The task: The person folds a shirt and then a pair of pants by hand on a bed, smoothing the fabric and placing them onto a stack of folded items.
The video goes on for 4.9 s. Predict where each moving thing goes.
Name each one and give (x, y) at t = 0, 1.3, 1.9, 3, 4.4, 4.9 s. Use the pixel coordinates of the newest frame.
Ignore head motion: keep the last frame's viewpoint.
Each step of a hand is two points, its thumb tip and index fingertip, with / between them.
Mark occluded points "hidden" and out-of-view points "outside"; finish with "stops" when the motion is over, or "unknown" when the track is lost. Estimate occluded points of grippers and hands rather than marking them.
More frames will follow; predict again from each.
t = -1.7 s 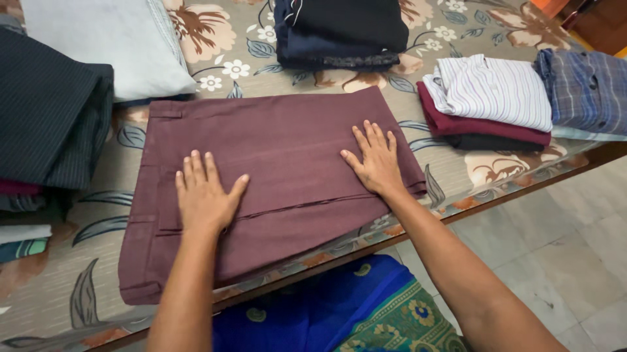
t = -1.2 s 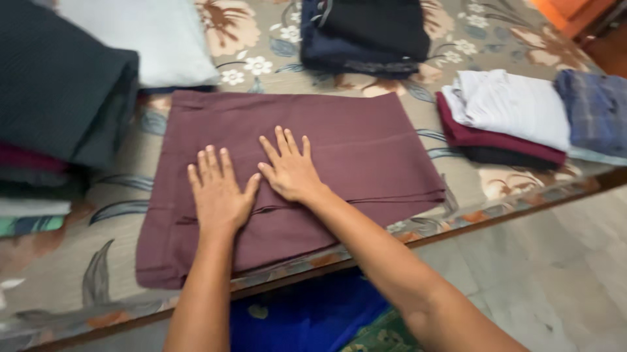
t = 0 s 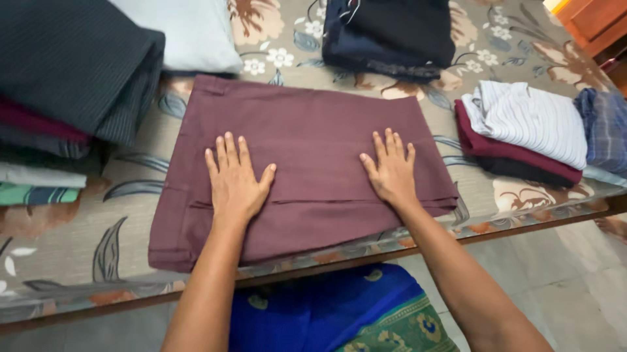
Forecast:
left hand: (275, 162)/(240, 132) (249, 157)/(215, 131) (248, 158)/(215, 133) (314, 130)/(288, 106) (298, 178)/(264, 142) (294, 176)/(263, 141)
right hand: (363, 157)/(377, 133) (265, 142)/(272, 113) (394, 146)/(413, 127) (352, 165)/(358, 135) (342, 156)/(354, 131) (372, 179)/(382, 150)

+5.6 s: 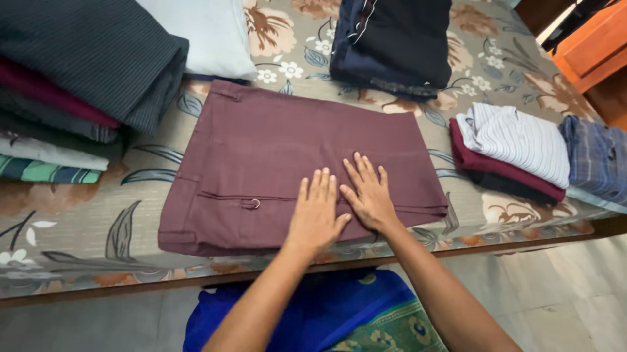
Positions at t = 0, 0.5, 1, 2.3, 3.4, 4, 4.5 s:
maroon pants: (299, 168) (299, 168) (299, 168) (299, 168) (295, 178) (250, 178) (249, 192)
left hand: (350, 218)/(330, 176) (252, 187)/(254, 169) (208, 186)/(208, 186) (287, 183)/(278, 153) (287, 183)/(275, 153) (271, 262)/(256, 237) (249, 222)/(225, 197)
right hand: (342, 189)/(347, 160) (344, 190)/(349, 161) (332, 187)/(344, 158) (354, 151)/(366, 132) (407, 148)/(403, 142) (263, 120)/(269, 101) (288, 128)/(299, 116)

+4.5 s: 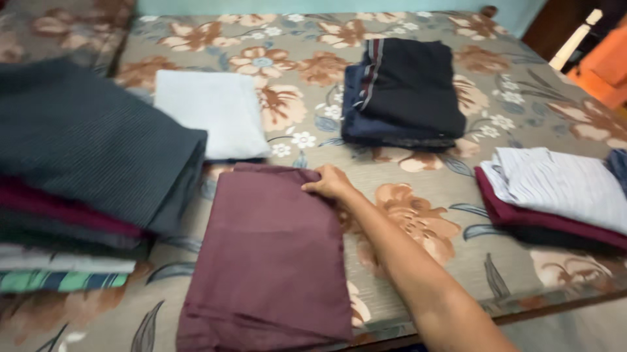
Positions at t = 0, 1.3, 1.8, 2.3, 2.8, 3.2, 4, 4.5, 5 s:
maroon pants: (271, 256) (341, 245) (337, 240) (335, 241) (333, 244) (338, 235) stops
stack of black and navy folded clothes: (404, 93) (404, 93) (404, 93) (404, 93) (404, 93) (404, 93) (408, 94) (523, 94) (509, 106)
left hand: (271, 292)/(247, 266) (281, 280)/(260, 235) (291, 253)/(270, 230) (292, 260)/(274, 232) (289, 254)/(259, 230) (330, 163)/(302, 149) (374, 108)/(362, 122) (487, 112)/(455, 112) (304, 199)/(281, 183)
right hand: (305, 187)/(316, 173) (431, 228)/(425, 198) (413, 233)/(419, 214) (413, 237)/(415, 219) (413, 237)/(414, 220) (458, 158)/(469, 152) (443, 113)/(447, 116) (554, 123)/(572, 124) (466, 196)/(464, 186)

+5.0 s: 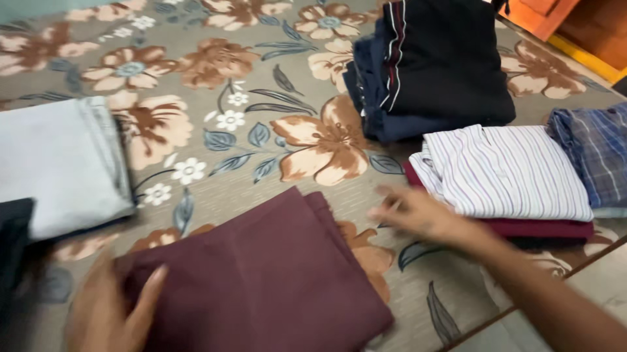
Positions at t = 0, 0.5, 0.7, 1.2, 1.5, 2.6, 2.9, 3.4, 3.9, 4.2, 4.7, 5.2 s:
maroon pants: (257, 288) (241, 296) (252, 277) (272, 123) (241, 131) stops
dark grey pinstriped pants: (12, 240) (12, 240) (12, 240) (12, 240) (12, 240) outside outside (251, 246) (250, 254) (244, 260) (306, 292) (324, 306)
left hand: (158, 280)/(121, 263) (150, 344)/(143, 328) (144, 299)/(144, 275) (211, 124)/(176, 107) (116, 254)/(85, 217) outside outside outside (151, 299)/(130, 285) outside/(214, 347) (199, 266)/(167, 237) (199, 277)/(176, 246)
right hand: (378, 216)/(379, 195) (307, 265)/(313, 233) (308, 229)/(305, 197) (325, 112)/(342, 68) (265, 206)/(270, 167) outside outside (336, 307)/(305, 292) (268, 305)/(253, 278) (262, 230)/(270, 236) outside/(392, 342) outside/(443, 323)

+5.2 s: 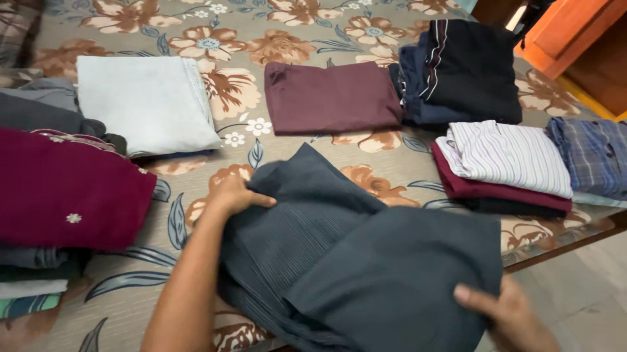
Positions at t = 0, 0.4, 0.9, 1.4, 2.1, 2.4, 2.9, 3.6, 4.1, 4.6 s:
dark grey pinstriped pants: (353, 256) (301, 194) (282, 234) (295, 230) (293, 230) (294, 231) (293, 225) stops
left hand: (272, 206)/(249, 185) (136, 187)/(94, 193) (216, 252)/(172, 224) (222, 302)/(202, 258) (170, 315)/(177, 284) (183, 322)/(181, 291) (238, 216)/(212, 192) (254, 222)/(219, 193) (177, 174)/(146, 154) (238, 221)/(198, 199)
right hand: (460, 291)/(458, 258) (454, 150)/(453, 126) (386, 264)/(375, 228) (435, 236)/(424, 217) (441, 243)/(428, 229) (435, 257)/(421, 238) (295, 232)/(294, 198) (324, 197)/(336, 167) (331, 191)/(339, 164) (334, 194)/(343, 168)

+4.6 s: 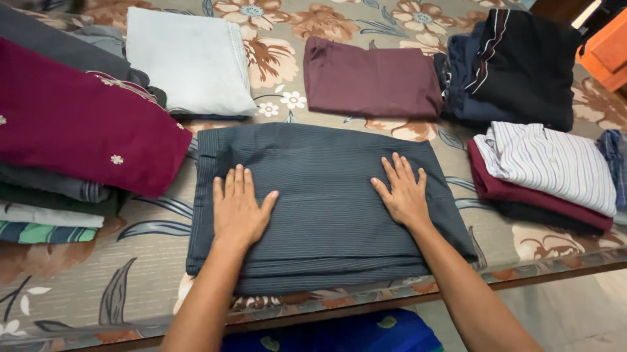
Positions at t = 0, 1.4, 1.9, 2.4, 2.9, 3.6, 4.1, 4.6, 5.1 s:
dark grey pinstriped pants: (323, 205) (323, 205) (323, 205) (323, 205) (323, 205) (323, 205) (323, 205) (298, 205) (266, 215)
left hand: (282, 193)/(248, 167) (277, 198)/(247, 173) (309, 196)/(285, 167) (318, 208)/(305, 180) (309, 191)/(310, 174) (305, 185)/(306, 182) (321, 207)/(304, 179) (260, 175)/(274, 171) (206, 227)/(190, 198)
right hand: (375, 183)/(386, 159) (386, 170)/(411, 150) (327, 220)/(338, 188) (332, 219)/(339, 190) (334, 219)/(341, 190) (333, 219)/(341, 190) (436, 213)/(461, 203) (342, 182)/(363, 153) (275, 214)/(278, 189)

